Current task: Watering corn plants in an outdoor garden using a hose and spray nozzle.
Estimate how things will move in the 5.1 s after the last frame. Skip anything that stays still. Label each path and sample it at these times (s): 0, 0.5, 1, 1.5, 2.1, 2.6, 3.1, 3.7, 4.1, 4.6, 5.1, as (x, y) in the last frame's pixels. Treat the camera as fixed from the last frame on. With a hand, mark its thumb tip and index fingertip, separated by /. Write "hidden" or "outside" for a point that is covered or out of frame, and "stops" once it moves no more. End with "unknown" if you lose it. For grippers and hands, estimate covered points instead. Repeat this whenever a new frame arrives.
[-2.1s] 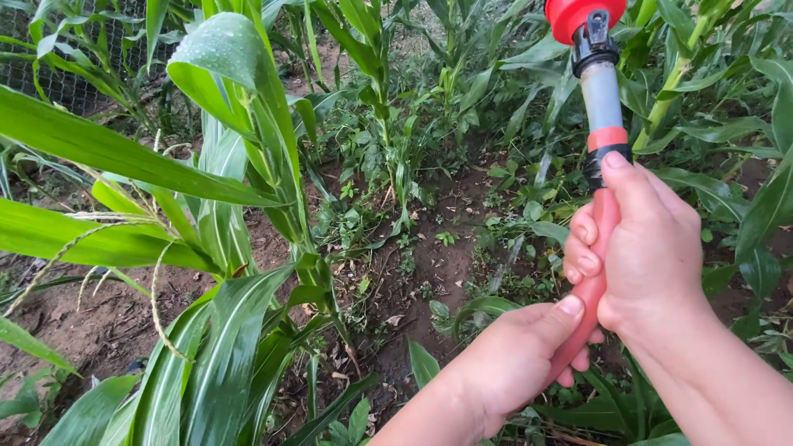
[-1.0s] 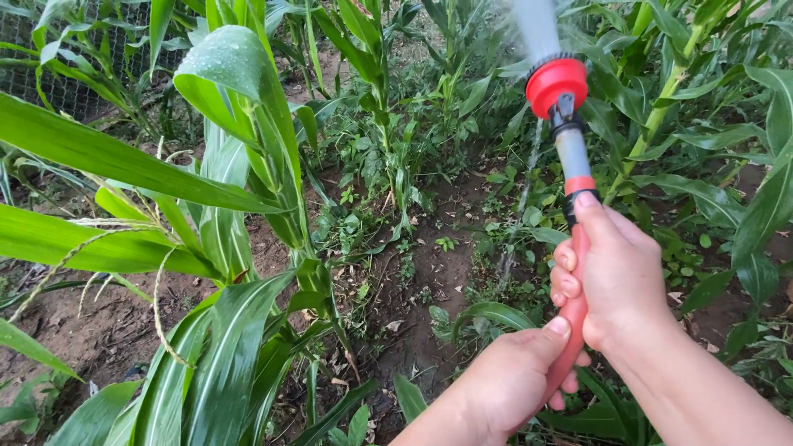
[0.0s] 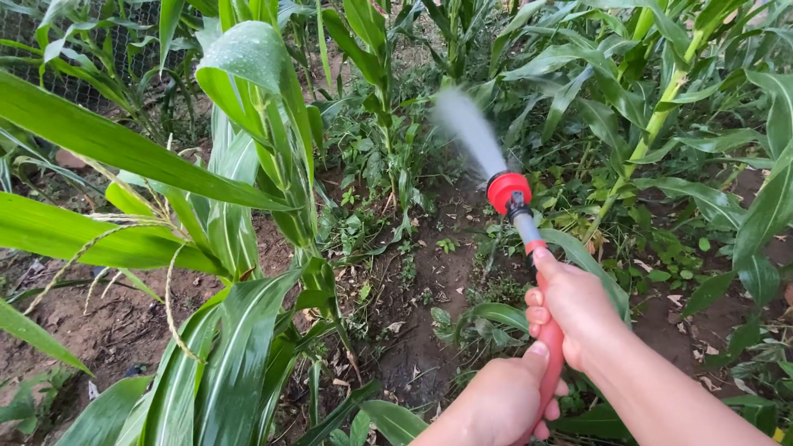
red garden hose with spray nozzle: (530, 238) (520, 257) (520, 267) (517, 277) (560, 240) (657, 170) (730, 174) (693, 241) (648, 272) (615, 290) (595, 307)
left hand: (535, 342)/(559, 392) (531, 353)/(554, 408) (529, 364)/(555, 418) (527, 378)/(556, 433) (567, 365)/(587, 426) (628, 369)/(656, 425) (674, 414)/outside outside outside outside outside
right hand: (541, 253)/(533, 271) (533, 272)/(528, 294) (533, 282)/(529, 305) (531, 294)/(524, 318) (571, 265)/(558, 284) (677, 217)/(648, 233) (760, 236)/(713, 239) (713, 293)/(686, 303) (669, 319)/(634, 315) (636, 332)/(616, 347) (614, 344)/(597, 359)

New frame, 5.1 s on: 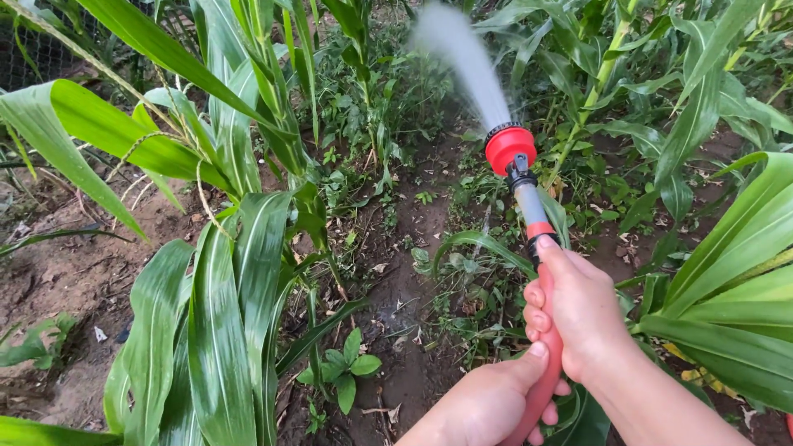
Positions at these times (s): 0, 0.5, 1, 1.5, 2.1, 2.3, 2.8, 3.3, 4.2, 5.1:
red garden hose with spray nozzle: (535, 218) (506, 232) (462, 240) (450, 254) (474, 247) (470, 252) (495, 225) (496, 232) (459, 266) (495, 223)
left hand: (536, 340)/(561, 391) (517, 343)/(543, 389) (479, 346)/(509, 393) (463, 359)/(488, 396) (473, 352)/(499, 384) (472, 357)/(497, 384) (488, 336)/(515, 384) (487, 345)/(512, 396) (463, 377)/(487, 415) (490, 349)/(514, 394)
right hand: (548, 245)/(536, 259) (518, 254)/(508, 271) (471, 261)/(463, 281) (458, 275)/(455, 297) (481, 269)/(472, 285) (477, 274)/(469, 293) (501, 250)/(491, 263) (501, 258)/(488, 267) (467, 289)/(458, 307) (501, 253)/(487, 268)

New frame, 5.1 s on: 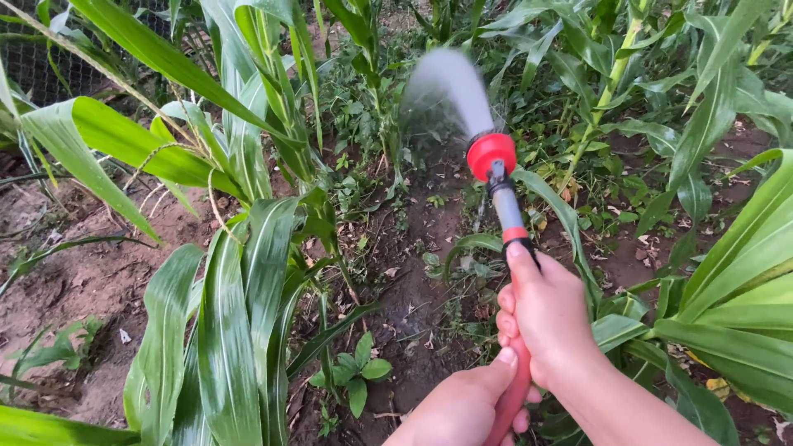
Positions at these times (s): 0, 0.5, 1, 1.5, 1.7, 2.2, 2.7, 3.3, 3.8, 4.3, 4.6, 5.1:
red garden hose with spray nozzle: (511, 222) (560, 182) (539, 193) (506, 229) (497, 246) (485, 278) (512, 236) outside (699, 35) (712, 31) (718, 44) outside
left hand: (506, 350)/(532, 396) (528, 344)/(544, 388) (520, 342)/(539, 383) (501, 351)/(528, 399) (497, 360)/(523, 406) (489, 381)/(515, 425) (507, 347)/(531, 399) (629, 200)/(636, 199) (665, 88)/(679, 86) (684, 68)/(685, 74) (667, 69)/(695, 96) outside/(697, 15)
right hand: (517, 253)/(503, 268) (564, 225)/(543, 230) (544, 230)/(528, 241) (506, 264)/(496, 275) (498, 280)/(492, 289) (490, 306)/(484, 319) (520, 252)/(503, 272) outside/(684, 16) outside outside outside outside

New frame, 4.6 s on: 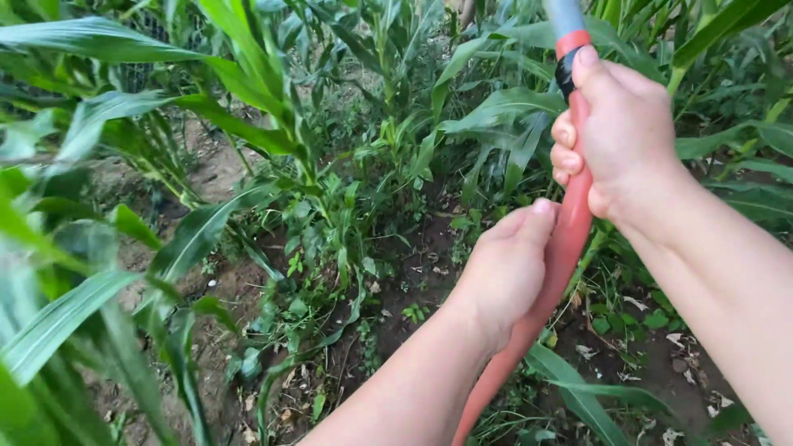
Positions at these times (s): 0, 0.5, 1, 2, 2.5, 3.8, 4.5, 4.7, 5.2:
red garden hose with spray nozzle: (577, 186) (536, 106) (484, 164) (457, 200) (453, 215) (450, 219) (480, 201) (482, 202) (484, 207)
left hand: (539, 207)/(572, 226) (511, 135)/(546, 171) (489, 175)/(501, 194) (458, 207)/(476, 225) (470, 225)/(456, 222) (467, 235)/(463, 225) (501, 225)/(471, 192) (504, 228)/(472, 192) (507, 231)/(474, 198)
right hand: (588, 53)/(562, 67) (552, 125)/(529, 141) (497, 188)/(485, 185) (465, 219)/(463, 199) (462, 235)/(459, 215) (463, 242)/(454, 219) (481, 243)/(491, 208) (484, 245)/(495, 209) (486, 248)/(496, 213)

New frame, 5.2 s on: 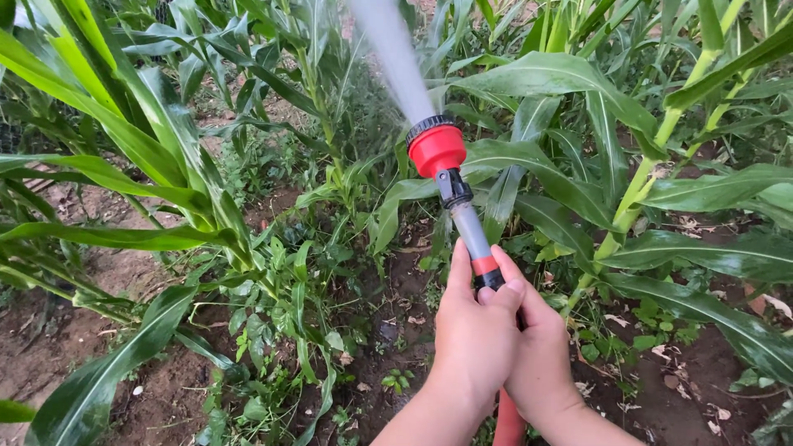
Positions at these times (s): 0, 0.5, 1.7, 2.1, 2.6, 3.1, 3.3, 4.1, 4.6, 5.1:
red garden hose with spray nozzle: (480, 251) (478, 255) (467, 282) (450, 301) (456, 283) (471, 265) (471, 251) (462, 237) (450, 243) (449, 247)
left hand: (513, 291)/(466, 240) (508, 284)/(483, 248) (481, 308)/(453, 268) (456, 322)/(439, 289) (472, 307)/(436, 272) (493, 301)/(486, 271) (494, 287)/(484, 254) (484, 271)/(478, 240) (471, 275)/(475, 261) (466, 278)/(475, 266)
right hand: (485, 305)/(494, 256) (487, 305)/(490, 256) (480, 342)/(474, 278) (464, 361)/(457, 299) (464, 347)/(466, 280) (473, 329)/(486, 267) (472, 316)/(487, 250) (465, 307)/(476, 235) (452, 308)/(462, 241) (452, 307)/(457, 245)

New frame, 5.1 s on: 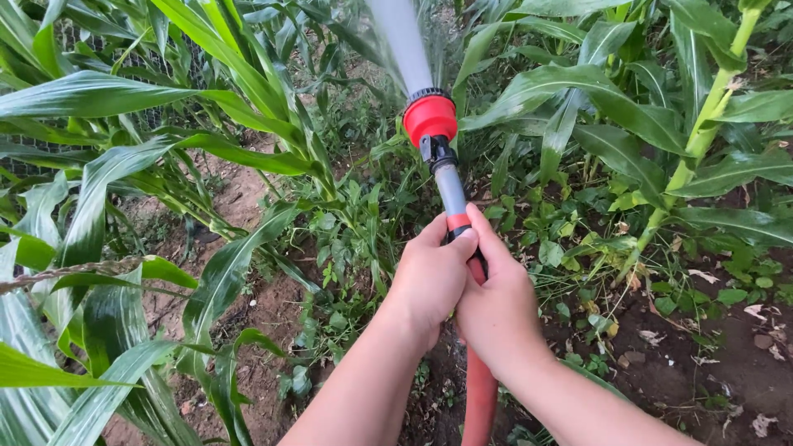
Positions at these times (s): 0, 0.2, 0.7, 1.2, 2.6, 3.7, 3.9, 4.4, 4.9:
red garden hose with spray nozzle: (455, 208) (456, 211) (460, 217) (466, 214) (517, 204) (513, 235) (508, 239) (532, 213) (510, 238)
left hand: (467, 239)/(482, 228) (468, 239)/(483, 235) (471, 242)/(487, 242) (476, 239)/(491, 240) (487, 274)/(531, 308) (554, 327)/(576, 369) (554, 328)/(577, 370) (557, 324)/(576, 359) (576, 325)/(598, 365)
right hand: (455, 269)/(466, 206) (454, 270)/(466, 208) (460, 271)/(476, 214) (467, 263)/(486, 210) (513, 235)/(532, 201) (524, 254)/(519, 237) (521, 257)/(510, 247) (538, 237)/(539, 215) (525, 250)/(515, 240)

